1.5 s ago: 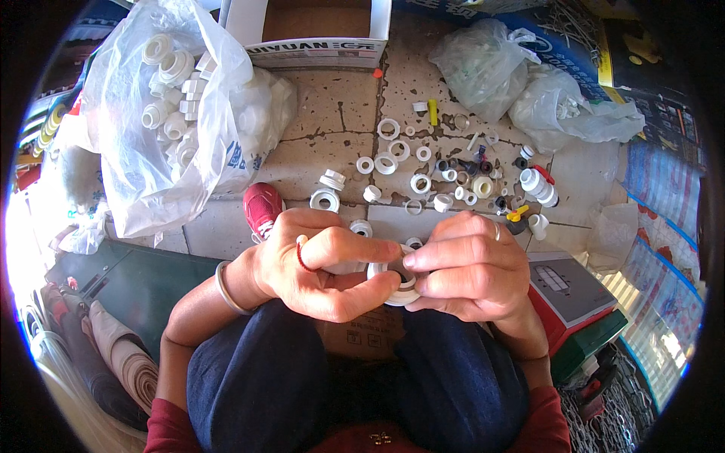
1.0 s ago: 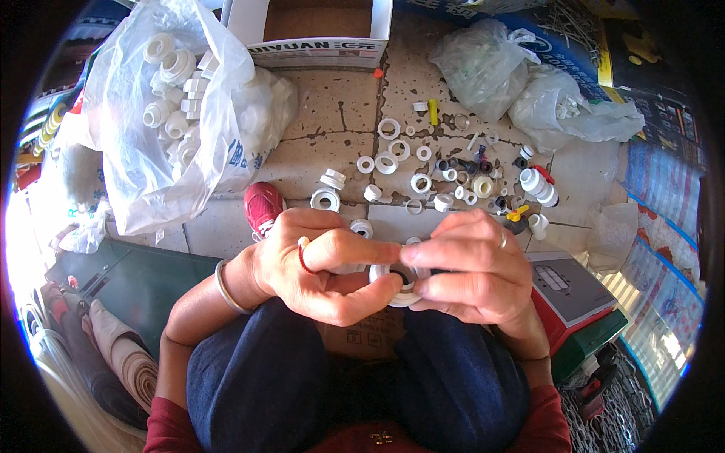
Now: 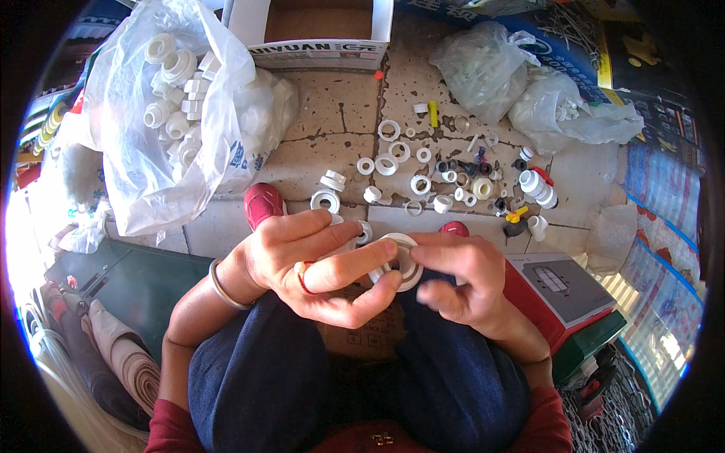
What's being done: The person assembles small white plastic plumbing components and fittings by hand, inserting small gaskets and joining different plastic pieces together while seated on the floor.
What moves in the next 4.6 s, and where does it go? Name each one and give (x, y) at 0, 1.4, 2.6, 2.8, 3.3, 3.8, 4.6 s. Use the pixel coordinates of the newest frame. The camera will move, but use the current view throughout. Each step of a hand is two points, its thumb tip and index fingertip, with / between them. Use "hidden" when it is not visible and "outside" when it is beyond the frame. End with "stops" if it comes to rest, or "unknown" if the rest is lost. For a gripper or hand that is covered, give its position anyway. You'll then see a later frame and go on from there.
large white threaded union body: (395, 263) (401, 284) (395, 275) stops
right hand: (404, 292)/(415, 253) (396, 297)/(416, 274) (406, 295)/(415, 279) (405, 294)/(417, 280) (406, 296)/(418, 281) (413, 291)/(408, 288) (411, 288)/(413, 284)

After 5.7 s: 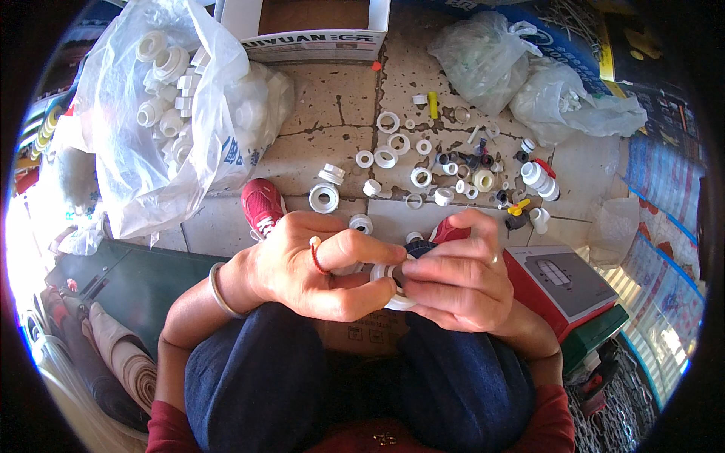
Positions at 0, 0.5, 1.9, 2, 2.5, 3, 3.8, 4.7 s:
large white threaded union body: (394, 288) (397, 286) (392, 234) (408, 211) (404, 215) (408, 229) (408, 205) (387, 219)
large white union nut with socket: hidden hidden (350, 232) (346, 239) (381, 224) (382, 216) (383, 205) (372, 216)
thin translucent gasket ring: (391, 279) (400, 279) (398, 225) (415, 202) hidden hidden hidden hidden
left hand: (372, 266)/(388, 285) (375, 273)/(391, 280) (379, 241)/(386, 194) (365, 199)/(371, 178) (374, 224)/(392, 179) (370, 217)/(397, 179) (383, 228)/(386, 168) (367, 243)/(383, 198)
right hand: (407, 300)/(407, 286) (414, 303)/(418, 295) (406, 247)/(411, 231) (415, 230)/(423, 211) (409, 232)/(422, 200) (416, 246)/(417, 206) (401, 231)/(419, 179) (394, 228)/(379, 237)

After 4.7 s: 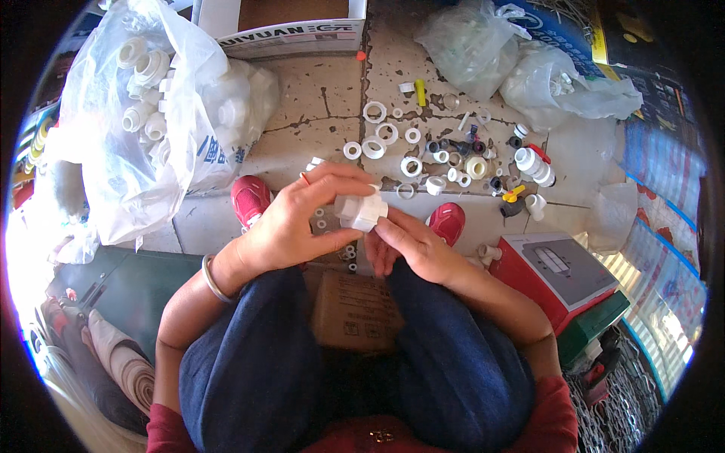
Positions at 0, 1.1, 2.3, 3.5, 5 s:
off-white ribbed union nut: (411, 166) (411, 166) (393, 190) (365, 194) (363, 198)
small white flanged socket: (453, 174) (454, 178) (369, 188) (401, 194) (362, 200)
left hand: (355, 237)/(369, 190) (318, 216)/(332, 200) (366, 204)/(364, 170) (350, 188)/(367, 173) (365, 204)/(372, 180)
right hand: (382, 221)/(368, 230) (454, 189)/(462, 174) (397, 212)/(382, 170) (397, 206)/(409, 184) (369, 216)/(380, 191)

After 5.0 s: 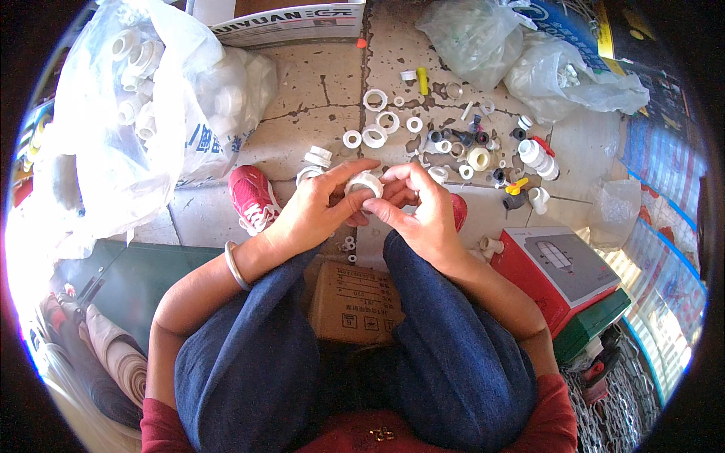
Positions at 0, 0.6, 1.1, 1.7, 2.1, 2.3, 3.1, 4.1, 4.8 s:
off-white ribbed union nut: (364, 187) (351, 175) (364, 173) (327, 156) (313, 140) (324, 142) (343, 171) (352, 176) (364, 188)
small white flanged socket: (362, 189) (345, 176) (351, 169) (326, 156) (310, 140) (321, 143) (330, 169) (333, 177) (342, 188)
white threaded coupling: (437, 174) (437, 173) (384, 181) (422, 177) (423, 173) stops
small white threaded union body: (364, 168) (364, 168) (364, 168) (364, 168) (364, 168) (364, 167) (360, 172) (368, 179) (378, 188)
left hand: (366, 193)/(373, 168) (342, 169)/(356, 159) (346, 166)/(362, 145) (303, 146)/(328, 146) (284, 133)/(311, 124) (294, 137)/(319, 130) (326, 171)/(343, 147) (343, 193)/(343, 158) (345, 190)/(352, 171)
right hand: (370, 205)/(381, 180) (429, 181)/(442, 164) (385, 199)/(393, 165) (417, 185)/(425, 167) (393, 149)/(395, 132) (368, 178)/(360, 167) (366, 188)/(365, 156) (366, 195)/(372, 168) (369, 203)/(377, 177)

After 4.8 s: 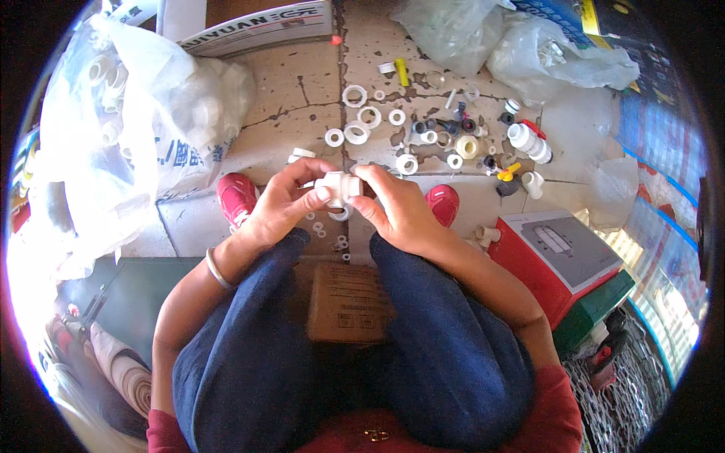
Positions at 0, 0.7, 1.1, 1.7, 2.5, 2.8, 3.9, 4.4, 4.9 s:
off-white ribbed union nut: (336, 188) (343, 189) (347, 194) (348, 200) (347, 209) hidden hidden hidden hidden
small white flanged socket: (322, 188) (329, 189) (332, 196) (331, 202) (332, 210) hidden hidden hidden hidden
small white threaded union body: (353, 186) (357, 188) (361, 197) (361, 200) (358, 208) hidden hidden hidden hidden
white faceted union nut: (357, 133) (357, 133) (357, 133) (357, 133) (357, 133) (357, 133) (338, 161) (340, 183) (344, 179)
short white socket insert: (334, 137) (334, 137) (334, 137) (334, 137) (334, 137) (334, 137) (353, 192) (352, 186) (347, 195)
left hand: (325, 190)/(331, 170) (343, 213)/(336, 171) (343, 206)/(338, 174) (345, 217)/(340, 181) (341, 229)/(339, 192) (216, 213)/(169, 178) (324, 169)/(335, 140) (324, 190)/(341, 154) (341, 203)/(345, 158)
right hand: (350, 202)/(356, 174) (359, 187)/(361, 185) (362, 181)/(358, 190) (357, 192)/(355, 216) (355, 183)/(349, 225) (345, 157)/(350, 167) (364, 198)/(350, 170) (355, 206)/(360, 173) (358, 208)/(367, 177)

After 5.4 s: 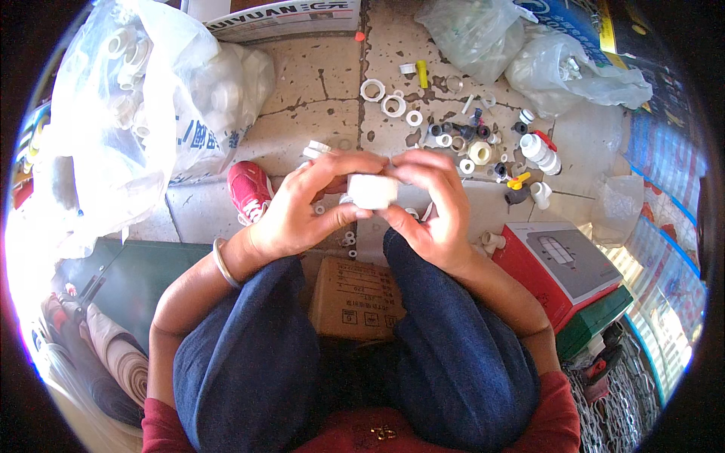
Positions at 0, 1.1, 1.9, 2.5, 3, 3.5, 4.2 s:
white faceted union nut: (369, 190) (351, 166) (347, 149) (346, 155) (360, 159) (348, 174) (331, 150)
short white socket insert: (385, 191) (368, 171) (395, 177) (395, 177) (395, 177) (395, 177) (410, 169)
small white ring insert: (413, 118) (413, 118) (389, 141) (370, 159) (367, 161) (349, 175) (330, 151)
left hand: (367, 209)/(374, 163) (341, 171)/(339, 171) (330, 145)/(343, 149) (330, 152)/(340, 145) (352, 170)/(358, 146) (347, 171)/(350, 156) (315, 141)/(334, 131)
right hand: (379, 210)/(397, 175) (370, 181)/(373, 162) (411, 140)/(412, 124) (367, 165)/(376, 148) (368, 168)/(377, 146) (364, 174)/(361, 157) (401, 182)/(407, 159)

